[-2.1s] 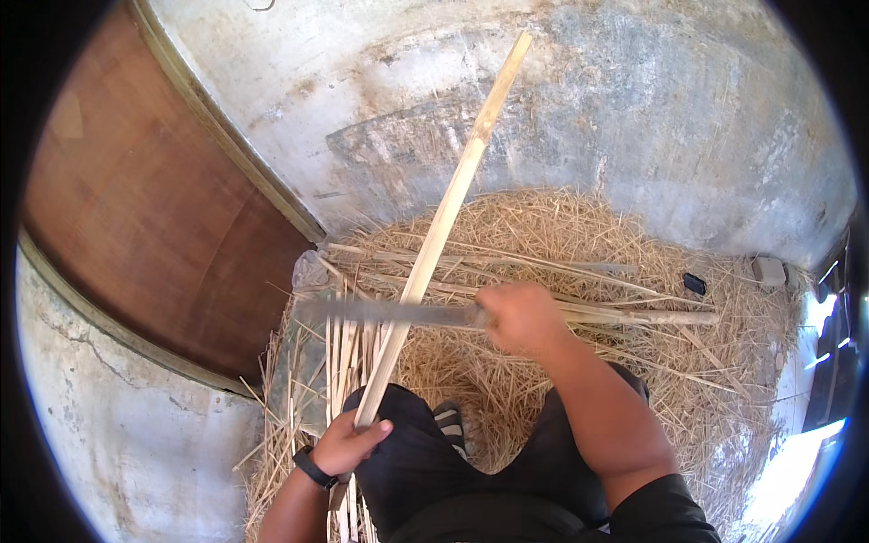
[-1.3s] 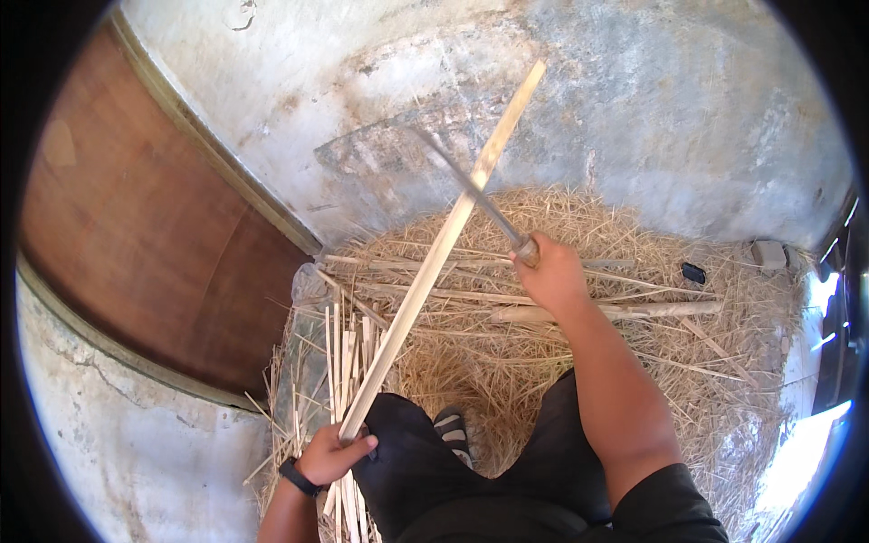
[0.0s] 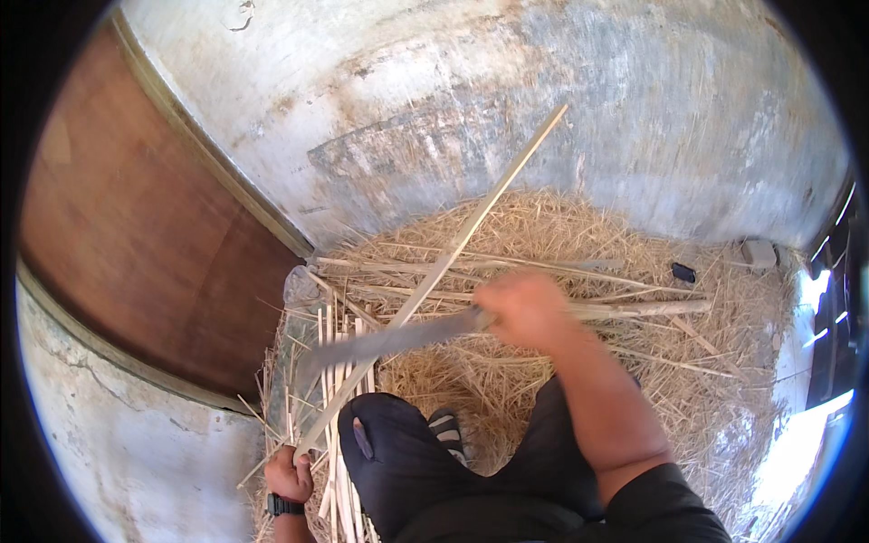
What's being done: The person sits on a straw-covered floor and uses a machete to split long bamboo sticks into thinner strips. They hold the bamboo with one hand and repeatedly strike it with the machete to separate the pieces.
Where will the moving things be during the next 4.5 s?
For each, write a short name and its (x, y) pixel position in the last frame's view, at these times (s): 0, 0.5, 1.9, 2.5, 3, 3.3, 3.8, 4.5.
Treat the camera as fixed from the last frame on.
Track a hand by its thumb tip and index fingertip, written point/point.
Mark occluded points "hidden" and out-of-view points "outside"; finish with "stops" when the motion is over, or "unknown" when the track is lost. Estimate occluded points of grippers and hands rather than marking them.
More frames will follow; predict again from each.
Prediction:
machete with dark blade: (414, 334) (425, 300) (401, 330) (556, 229) (657, 181) (670, 183) (636, 177) (623, 190)
long pale bamboo strip: (432, 276) (455, 262) (427, 277) (382, 292) (428, 249) (485, 233) (477, 259) (477, 259)
left hand: (302, 455)/(295, 460) (328, 427)/(319, 440) (317, 447)/(325, 476) (302, 467)/(314, 490) (345, 300)/(321, 294) (375, 260)/(358, 254) (369, 457)/(347, 452) (368, 453)/(346, 452)
right hand: (488, 309)/(488, 298) (499, 298)/(501, 285) (481, 313)/(477, 299) (542, 253)/(546, 252) (613, 215)/(621, 221) (625, 216)/(634, 226) (598, 226)/(609, 234) (596, 238)/(606, 247)

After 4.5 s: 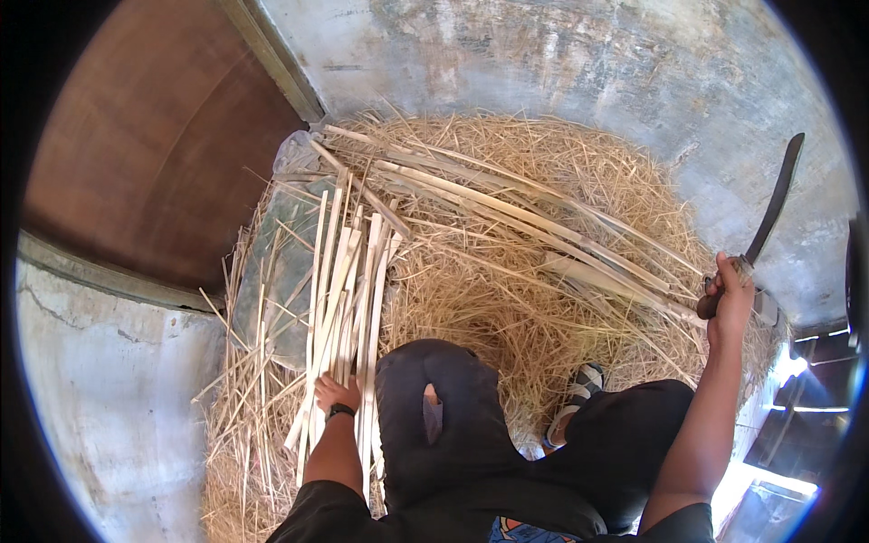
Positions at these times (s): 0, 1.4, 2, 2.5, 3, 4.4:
machete with dark blade: (764, 231) (734, 210) (619, 212) (547, 223) (523, 256) (689, 200)
long pale bamboo strip: hidden (327, 359) (314, 309) (438, 360) (429, 376) (578, 355)
left hand: (351, 380)/(324, 375) (319, 378)/(311, 384) (288, 393)/(278, 398) (395, 459)/(379, 468) (392, 452)/(372, 461) (489, 438)/(475, 419)
right hand: (720, 253)/(723, 265) (694, 242)/(698, 255) (631, 278)/(644, 272) (592, 296)/(595, 282) (573, 312)/(576, 295) (650, 285)/(637, 280)

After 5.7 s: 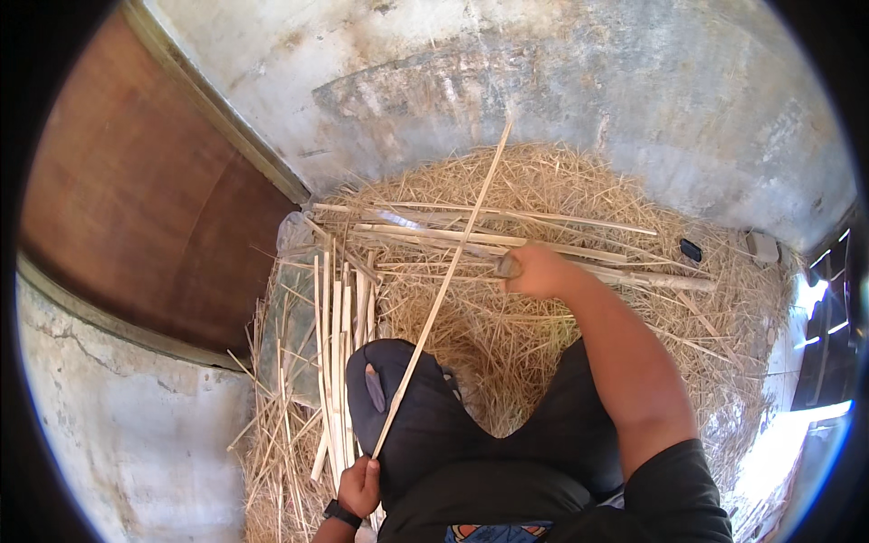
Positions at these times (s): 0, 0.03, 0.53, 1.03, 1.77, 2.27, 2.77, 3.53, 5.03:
machete with dark blade: (451, 242) (441, 254) (467, 240) (460, 229) (471, 217) (458, 228) (463, 229) (465, 230) (471, 232)
long pale bamboo strip: (441, 295) (440, 298) (455, 304) (459, 299) (458, 310) (457, 318) (457, 318) (463, 313) (461, 328)
left hand: (375, 461)/(373, 473) (376, 461)/(373, 473) (380, 460)/(375, 476) (377, 459)/(374, 476) outside outside outside outside outside
right hand: (501, 290)/(506, 279) (503, 291)/(507, 279) (519, 284)/(524, 273) (510, 281)/(519, 266) (464, 280)/(466, 273) (459, 292)/(462, 287) (462, 289)/(466, 283) (463, 290)/(468, 284) (472, 291)/(473, 286)

